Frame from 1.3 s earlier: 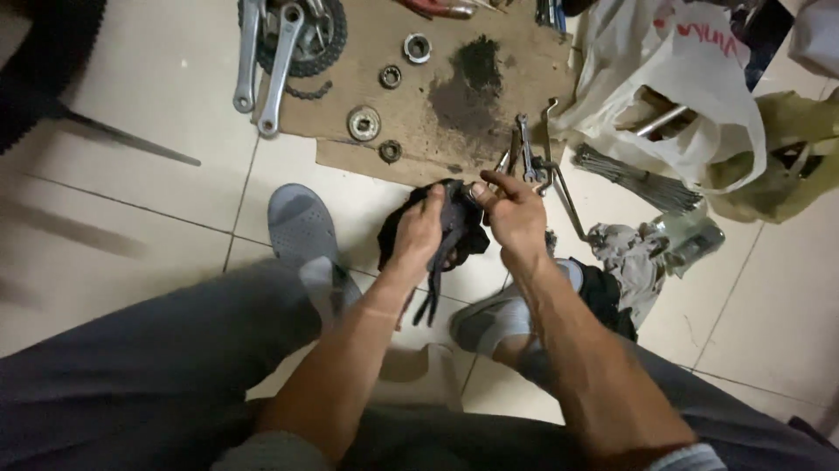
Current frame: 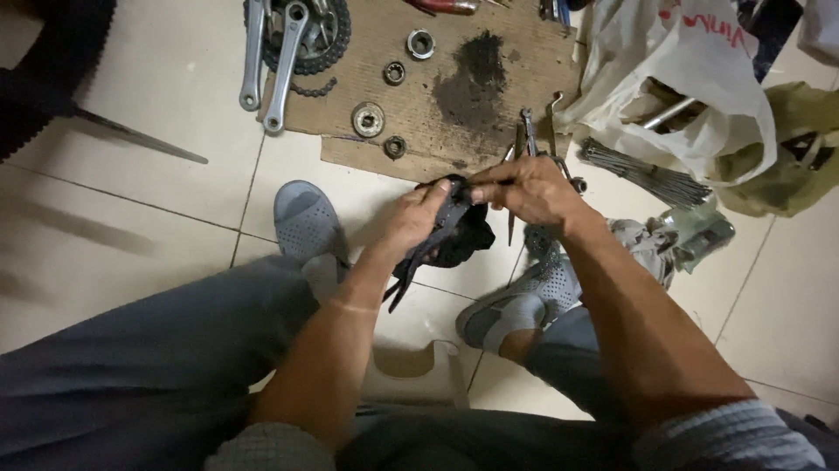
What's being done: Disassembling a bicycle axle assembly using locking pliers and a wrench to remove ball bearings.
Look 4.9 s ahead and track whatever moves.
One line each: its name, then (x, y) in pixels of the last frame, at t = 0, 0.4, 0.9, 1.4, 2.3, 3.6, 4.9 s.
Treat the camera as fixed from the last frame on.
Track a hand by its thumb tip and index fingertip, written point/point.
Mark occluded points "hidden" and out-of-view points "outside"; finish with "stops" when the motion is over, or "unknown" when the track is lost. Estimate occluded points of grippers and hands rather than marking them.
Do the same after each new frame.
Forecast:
locking pliers: (426, 243) (426, 244) (443, 241) (438, 241) (432, 240) (443, 242) (447, 231)
bicycle axle with cone nut: (463, 192) (465, 195) (468, 181) (463, 172) (463, 184) (461, 180) hidden
flat metal file: (513, 196) (513, 196) (513, 196) (513, 196) (513, 196) (527, 173) (489, 143)
left hand: (443, 181)/(438, 197) (443, 185)/(437, 197) (446, 178)/(445, 193) (447, 170)/(445, 188) (438, 179)/(438, 194) (438, 179)/(448, 198) (438, 169)/(445, 173)
right hand: (468, 188)/(464, 178) (464, 193)/(465, 176) (466, 175)/(473, 165) (481, 167)/(481, 168) (466, 184)/(467, 169) (521, 200)/(520, 203) (477, 149)/(486, 134)

